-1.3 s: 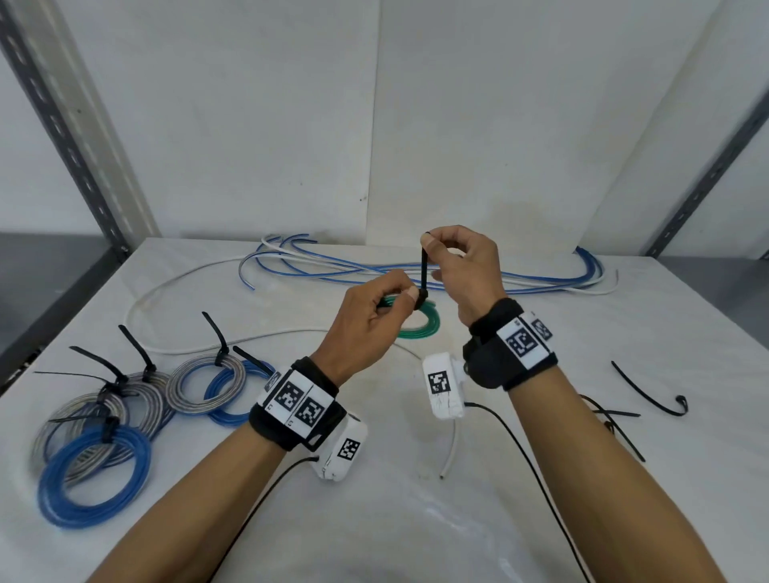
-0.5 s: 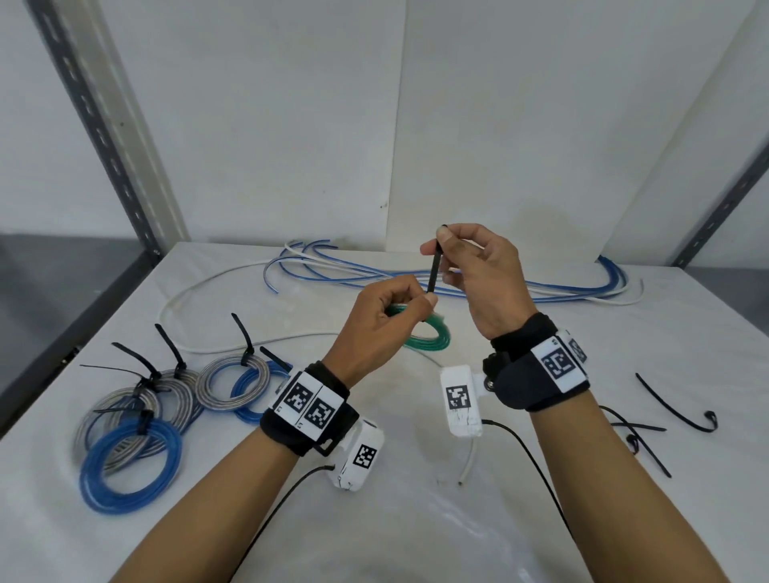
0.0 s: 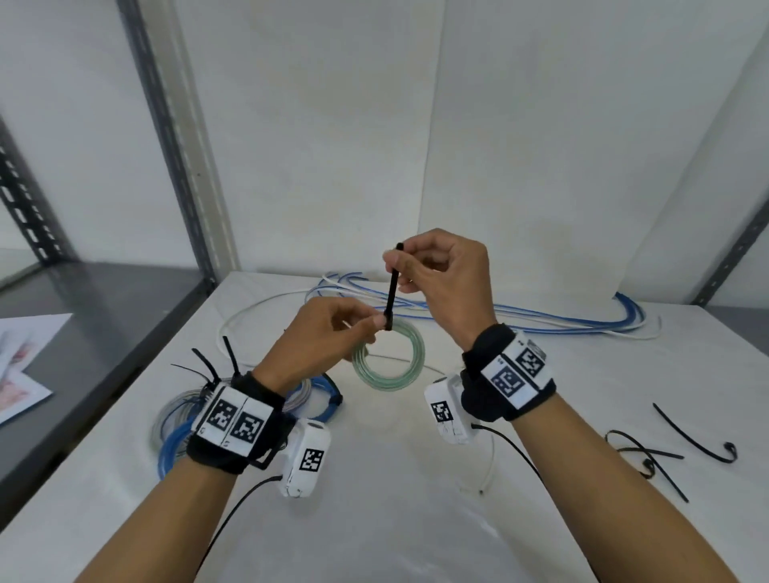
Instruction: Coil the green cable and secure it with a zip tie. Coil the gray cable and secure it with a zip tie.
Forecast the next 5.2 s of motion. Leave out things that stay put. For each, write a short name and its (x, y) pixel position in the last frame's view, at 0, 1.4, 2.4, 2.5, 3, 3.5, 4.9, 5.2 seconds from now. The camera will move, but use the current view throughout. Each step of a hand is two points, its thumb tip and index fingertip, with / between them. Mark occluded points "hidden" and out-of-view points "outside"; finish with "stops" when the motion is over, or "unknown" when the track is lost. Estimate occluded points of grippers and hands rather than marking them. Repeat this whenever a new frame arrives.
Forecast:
green coiled cable: (389, 355) (268, 422) stops
black zip tie: (393, 288) hidden (305, 409) (305, 409) hidden hidden hidden hidden
blue-gray cable: hidden (386, 295) (439, 220) (439, 215) (429, 195) (414, 213) (423, 304) (412, 290)
left hand: (385, 318)/(383, 320) (347, 307)/(348, 310) (402, 219)/(380, 250) (372, 200)/(353, 236) (346, 214)/(352, 245) (380, 279)/(395, 284) (407, 305)/(412, 307) (400, 280)/(407, 282)
right hand: (389, 256)/(400, 256) (414, 314)/(417, 301) (503, 271)/(504, 276) (512, 278)/(517, 286) (495, 260)/(494, 269) (447, 290)/(449, 276) (445, 286)/(448, 283) (437, 290)/(435, 291)

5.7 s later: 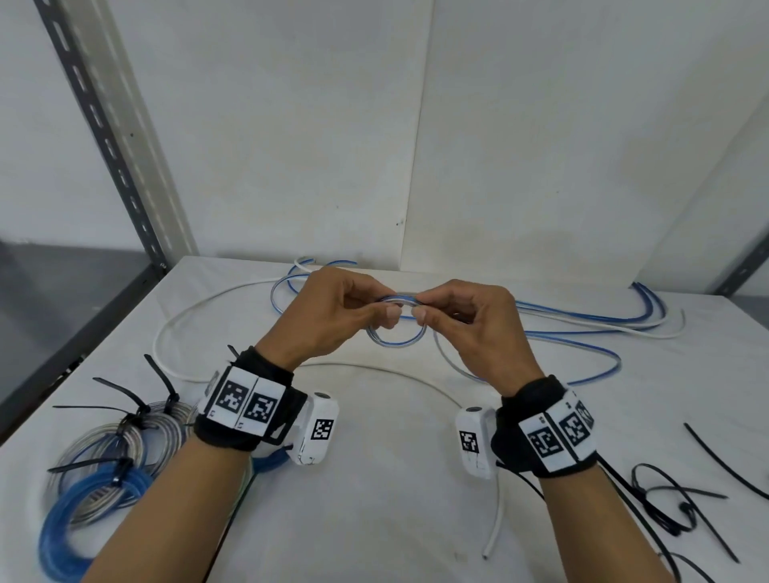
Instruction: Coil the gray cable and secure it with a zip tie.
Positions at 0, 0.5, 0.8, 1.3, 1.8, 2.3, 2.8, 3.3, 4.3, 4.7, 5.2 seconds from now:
blue-gray cable: (396, 320) (409, 299) (406, 322) (404, 321) (394, 293) (405, 324) (403, 298) (408, 301) (427, 289) (412, 313) (410, 313)
left hand: (397, 306)/(402, 302) (394, 270)/(406, 293) (396, 265)/(390, 306) (390, 268)/(386, 305) (363, 239)/(354, 280) (401, 273)/(391, 312) (385, 254)/(392, 288) (394, 286)/(400, 294) (404, 281)/(403, 275) (397, 290)/(402, 288) (406, 287)/(406, 304)
right hand: (418, 309)/(417, 302) (433, 287)/(428, 275) (422, 297)/(414, 286) (422, 295)/(414, 286) (419, 284)/(425, 260) (417, 301)/(408, 292) (429, 285)/(429, 279) (435, 285)/(437, 278) (456, 272)/(448, 264) (436, 288)/(434, 281) (436, 294)/(424, 282)

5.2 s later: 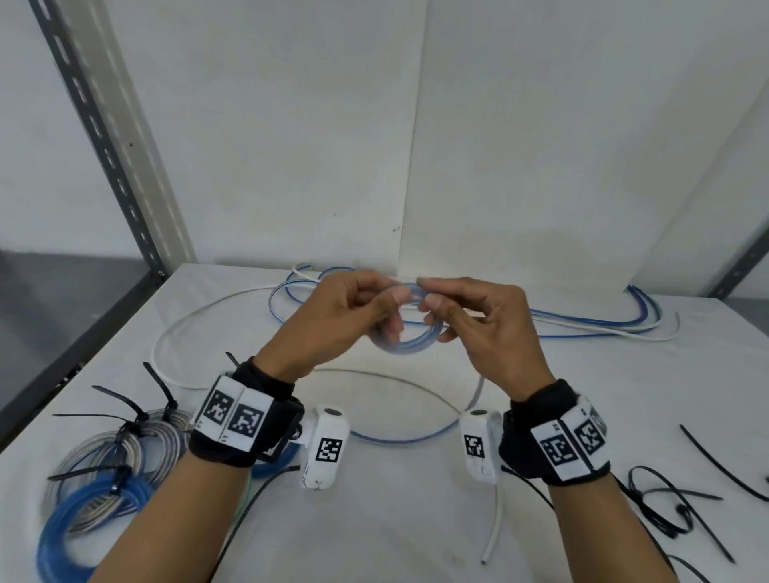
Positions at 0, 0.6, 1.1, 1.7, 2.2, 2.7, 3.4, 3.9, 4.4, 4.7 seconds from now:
blue-gray cable: (406, 319) (390, 284) (390, 304) (387, 308) (395, 333) (394, 289) (392, 290) (398, 316) (405, 305) (398, 284)
left hand: (402, 293)/(402, 310) (369, 249)/(375, 276) (382, 278)/(387, 288) (378, 256)/(373, 293) (397, 276)/(383, 317) (362, 240)/(378, 284) (378, 257)/(382, 288) (394, 284)/(389, 308) (392, 266)/(392, 296) (368, 248)/(382, 274)
right hand: (432, 300)/(420, 288) (423, 291)/(421, 266) (420, 294)/(416, 267) (423, 293)/(416, 274) (420, 301)/(409, 286) (426, 290)/(426, 269) (425, 289)/(417, 267) (423, 298)/(418, 274) (445, 275)/(438, 267) (444, 273)/(439, 263)

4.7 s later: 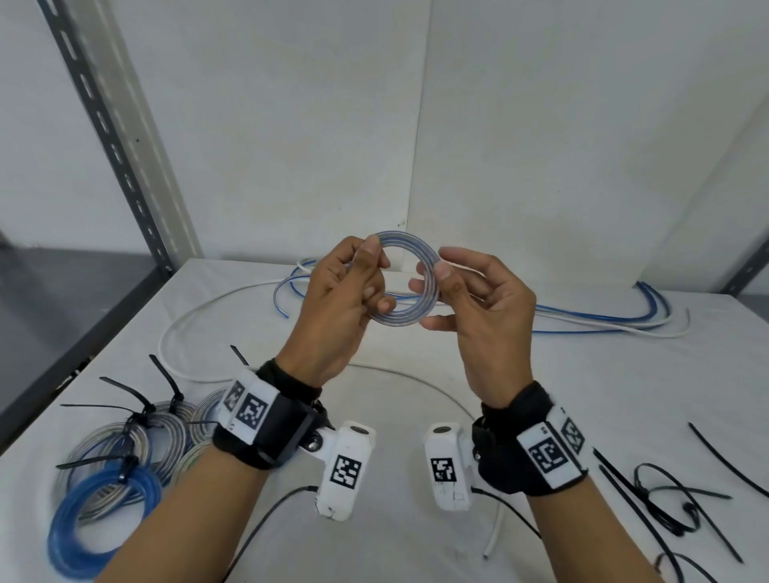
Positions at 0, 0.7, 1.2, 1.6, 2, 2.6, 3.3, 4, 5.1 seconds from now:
blue-gray cable: (400, 278) (412, 328) (403, 310) (412, 306) (421, 336) (511, 414) (477, 397) (419, 345) (424, 339)
black zip tie: hidden hidden hidden hidden hidden hidden (614, 385) (430, 317) (444, 330)
left hand: (370, 241)/(385, 267) (404, 306)/(404, 314) (393, 293)/(395, 293) (398, 285)/(399, 289) (413, 277)/(421, 336) (518, 364)/(508, 393) (471, 346)/(461, 376) (411, 311)/(415, 335) (435, 312)/(431, 324)
right hand: (446, 266)/(442, 256) (432, 308)/(424, 293) (430, 291)/(433, 290) (428, 296)/(435, 271) (428, 315)/(427, 297) (578, 402)/(600, 423) (598, 351)/(596, 357) (453, 327)/(451, 327) (456, 312)/(449, 306)

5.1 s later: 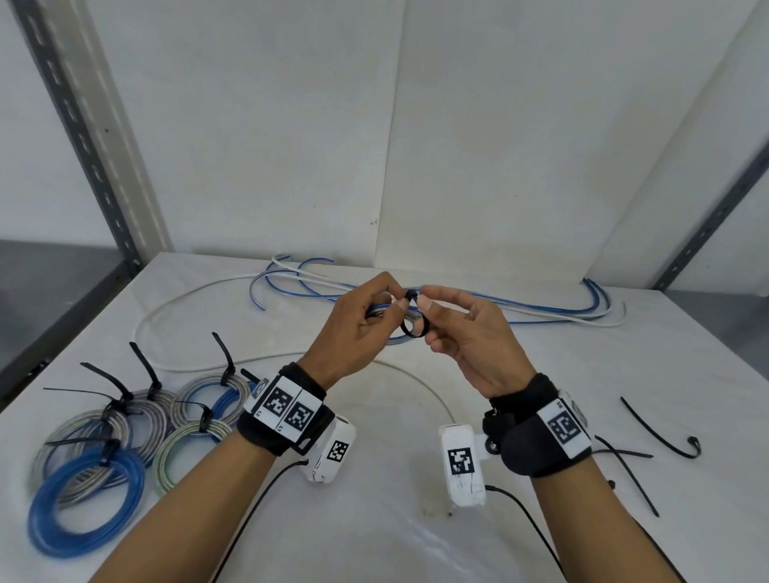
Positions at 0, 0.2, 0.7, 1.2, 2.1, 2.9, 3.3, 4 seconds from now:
blue-gray cable: (396, 323) (403, 333) (415, 354) (414, 355) (354, 360) (236, 405) (202, 401) (203, 487)
black zip tie: (415, 315) (415, 319) (427, 316) (435, 298) (354, 286) (219, 385) (167, 366) (198, 432)
left hand: (406, 299)/(402, 310) (408, 306)/(404, 317) (423, 319)/(415, 340) (424, 322)/(421, 336) (365, 304)/(374, 336) (204, 413)/(225, 361) (157, 408)/(172, 400) (182, 374)/(203, 372)
right hand: (425, 299)/(418, 294) (421, 296)/(412, 297) (436, 277)/(434, 280) (456, 260)/(449, 260) (370, 237)/(362, 228) (250, 386)/(245, 368) (224, 400)/(235, 397) (246, 438)/(263, 432)

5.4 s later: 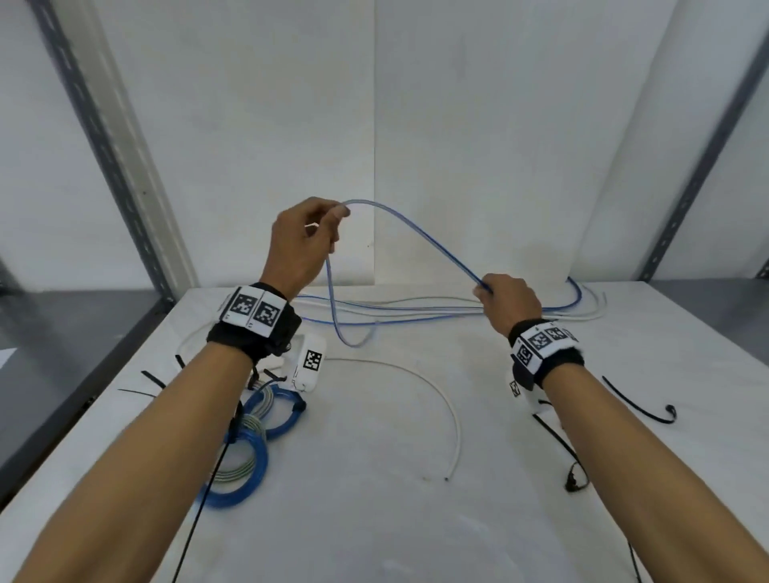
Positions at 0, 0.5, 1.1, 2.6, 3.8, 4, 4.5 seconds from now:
blue-gray cable: (384, 208) (330, 222) (348, 234) (382, 305) (381, 294) (374, 289) (373, 283)
left hand: (337, 205)/(345, 215) (294, 209)/(301, 215) (292, 243)/(304, 242) (370, 303)/(374, 294) (366, 291)/(370, 287) (362, 287)/(365, 283) (355, 274)/(357, 273)
right hand: (479, 285)/(480, 296) (462, 247)/(438, 278) (388, 317)/(390, 331) (384, 288)/(385, 273) (395, 272)/(392, 268) (388, 279)/(384, 269) (393, 273)/(392, 269)

